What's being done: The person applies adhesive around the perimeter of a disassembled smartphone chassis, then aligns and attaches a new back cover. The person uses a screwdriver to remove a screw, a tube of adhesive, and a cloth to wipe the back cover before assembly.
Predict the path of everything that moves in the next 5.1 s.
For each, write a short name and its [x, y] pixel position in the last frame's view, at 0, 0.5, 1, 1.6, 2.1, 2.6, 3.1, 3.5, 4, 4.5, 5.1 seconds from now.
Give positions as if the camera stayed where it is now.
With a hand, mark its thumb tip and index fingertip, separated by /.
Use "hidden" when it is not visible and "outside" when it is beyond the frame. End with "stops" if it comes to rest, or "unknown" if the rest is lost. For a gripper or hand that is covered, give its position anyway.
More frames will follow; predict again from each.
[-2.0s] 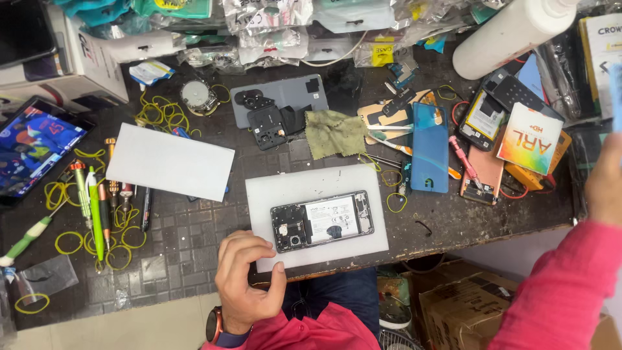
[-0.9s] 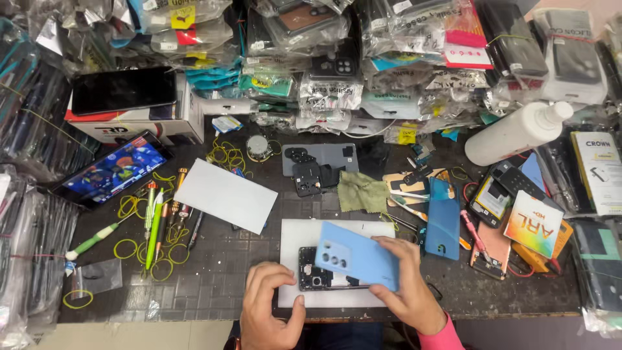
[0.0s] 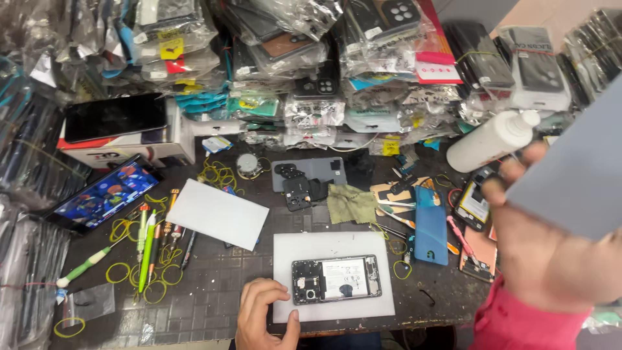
light blue phone back cover with grey inner side: [578, 170] [609, 42] hidden hidden hidden hidden hidden hidden hidden hidden hidden
pink precision screwdriver: [462, 239] [462, 239] [462, 239] [462, 239] [462, 239] [462, 239] [462, 239] [462, 239] [460, 224] [428, 230] [374, 242]
left hand: [292, 313]/[285, 298] [293, 310]/[285, 295] [293, 310]/[286, 295] [292, 306]/[285, 290] [295, 296]/[288, 283] [303, 294]/[294, 266] [306, 296]/[298, 259] [308, 294]/[301, 263] [304, 293]/[298, 260] [297, 294]/[295, 260] [288, 295]/[293, 263]
right hand: outside/[566, 174] outside outside/[600, 4] [548, 51]/[527, 59] [395, 264]/[396, 268] [358, 320]/[360, 314] [388, 283]/[397, 262] [428, 247]/[431, 231] [470, 243]/[472, 234] [540, 256]/[534, 255] [365, 248]/[409, 227]

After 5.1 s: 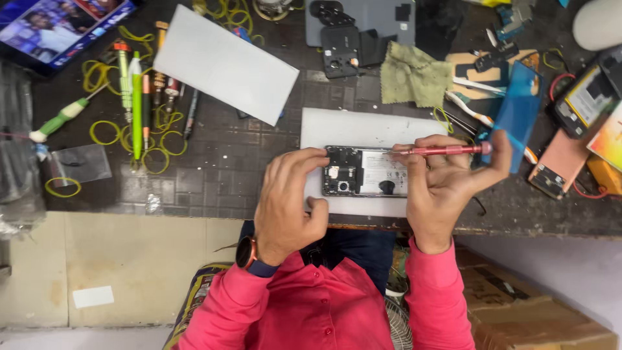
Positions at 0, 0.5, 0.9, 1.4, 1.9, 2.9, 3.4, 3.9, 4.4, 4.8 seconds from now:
pink precision screwdriver: [442, 150] [443, 151] [456, 156] [455, 157] [477, 141] [453, 53] [453, 148] [419, 172] [409, 163] [403, 160]
left hand: [310, 196]/[321, 160] [322, 177]/[316, 147] [313, 62]/[305, 35] [348, 90]/[350, 84] [346, 90]/[351, 84] [337, 73]/[339, 66] [315, 46]/[312, 40] [329, 145]/[329, 138] [324, 158]/[323, 151] [324, 161]/[324, 154]
right hand: [419, 153]/[500, 135] [416, 153]/[485, 136] [418, 159]/[487, 139] [416, 161]/[483, 141] [433, 137]/[473, 140] [430, 59]/[480, 14] [417, 154]/[478, 125] [388, 180]/[444, 151] [384, 172]/[436, 148] [381, 171]/[430, 146]

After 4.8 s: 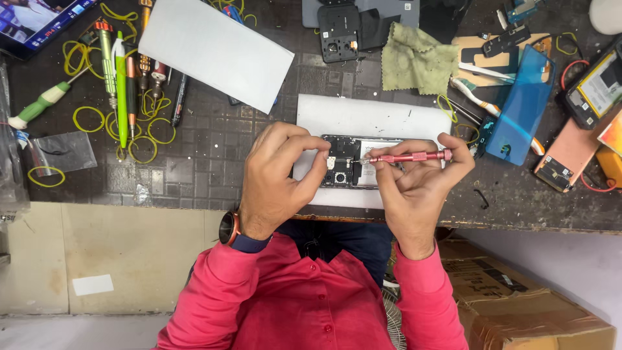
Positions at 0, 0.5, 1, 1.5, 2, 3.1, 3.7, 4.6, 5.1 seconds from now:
pink precision screwdriver: [408, 157] [408, 159] [407, 165] hidden hidden [371, 157] [375, 155] [367, 161] [371, 161]
right hand: [382, 163]/[437, 137] [381, 166]/[435, 144] [378, 168]/[434, 149] [371, 173]/[368, 154] [360, 165]/[351, 146] [372, 161]/[405, 150] [372, 161]/[403, 146] [365, 164]/[400, 148] [357, 163]/[398, 153]

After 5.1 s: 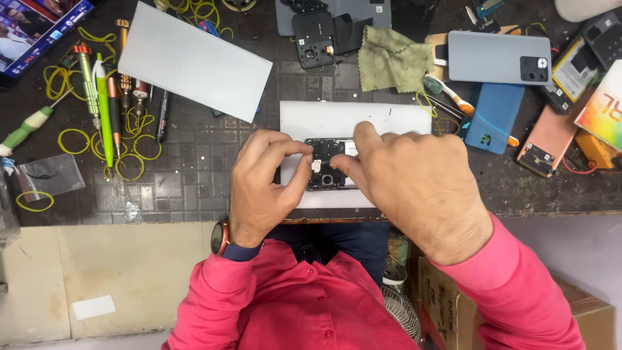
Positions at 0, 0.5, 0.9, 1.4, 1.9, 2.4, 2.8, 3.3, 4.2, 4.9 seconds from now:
light blue phone back cover with grey inner side: [500, 58] [500, 58] [500, 58] [500, 58] [500, 58] [500, 58] [500, 58] [500, 58] [500, 58] [513, 60]
pink precision screwdriver: [352, 161] [358, 161] [363, 161] outside [447, 2] outside stops
right hand: [339, 162]/[377, 150] [341, 166]/[381, 156] [375, 159]/[402, 160] [467, 3]/outside [468, 17]/outside [601, 146]/outside [598, 145]/outside [415, 168]/[444, 146] [521, 129]/[558, 87] [522, 105]/[530, 42]

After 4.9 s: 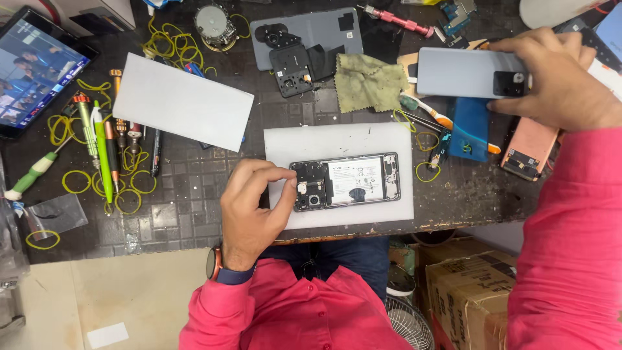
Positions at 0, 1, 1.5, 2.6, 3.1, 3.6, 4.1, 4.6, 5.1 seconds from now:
light blue phone back cover with grey inner side: [473, 74] [570, 156] [552, 160] [461, 111] [456, 95] [461, 91] stops
left hand: [291, 181]/[287, 173] [293, 179]/[289, 173] [292, 186]/[289, 177] [285, 198]/[283, 192] [283, 191]/[281, 186] [286, 188]/[284, 180] [292, 189]/[288, 181] [293, 191]/[291, 185] [295, 199]/[291, 192]
right hand: [498, 111]/[495, 54] [569, 188]/[581, 169] [538, 198]/[584, 164] [456, 142]/[494, 99] [453, 128]/[502, 84] [513, 186]/[531, 175] [442, 204]/[454, 195] [413, 203]/[423, 194] [429, 334]/[494, 226]

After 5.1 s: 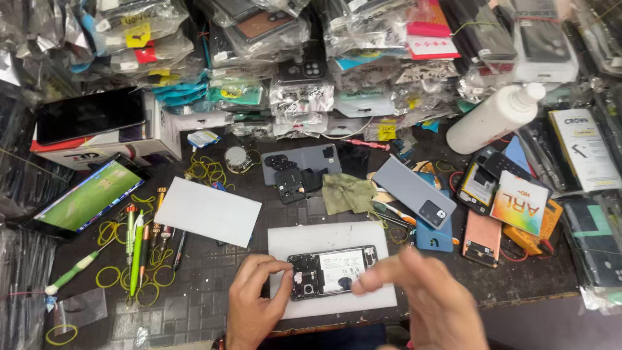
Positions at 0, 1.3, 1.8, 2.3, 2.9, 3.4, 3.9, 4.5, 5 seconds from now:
light blue phone back cover with grey inner side: [415, 192] [415, 192] [415, 192] [415, 192] [415, 192] [415, 192] [406, 178] [417, 178] [331, 164]
left hand: [287, 272]/[284, 266] [286, 259]/[284, 252] [287, 259]/[285, 253] [287, 259]/[286, 253] [287, 258]/[285, 251] [286, 257]/[284, 250] [286, 256]/[283, 249] [285, 258]/[283, 251] [283, 261]/[281, 254]
right hand: [384, 347]/[409, 259] [332, 284]/[315, 253] [348, 286]/[342, 266] [364, 271]/[376, 242] [374, 294]/[379, 273] [383, 288]/[383, 275] [412, 210]/[436, 176] [425, 205]/[445, 183] [343, 191]/[353, 153]

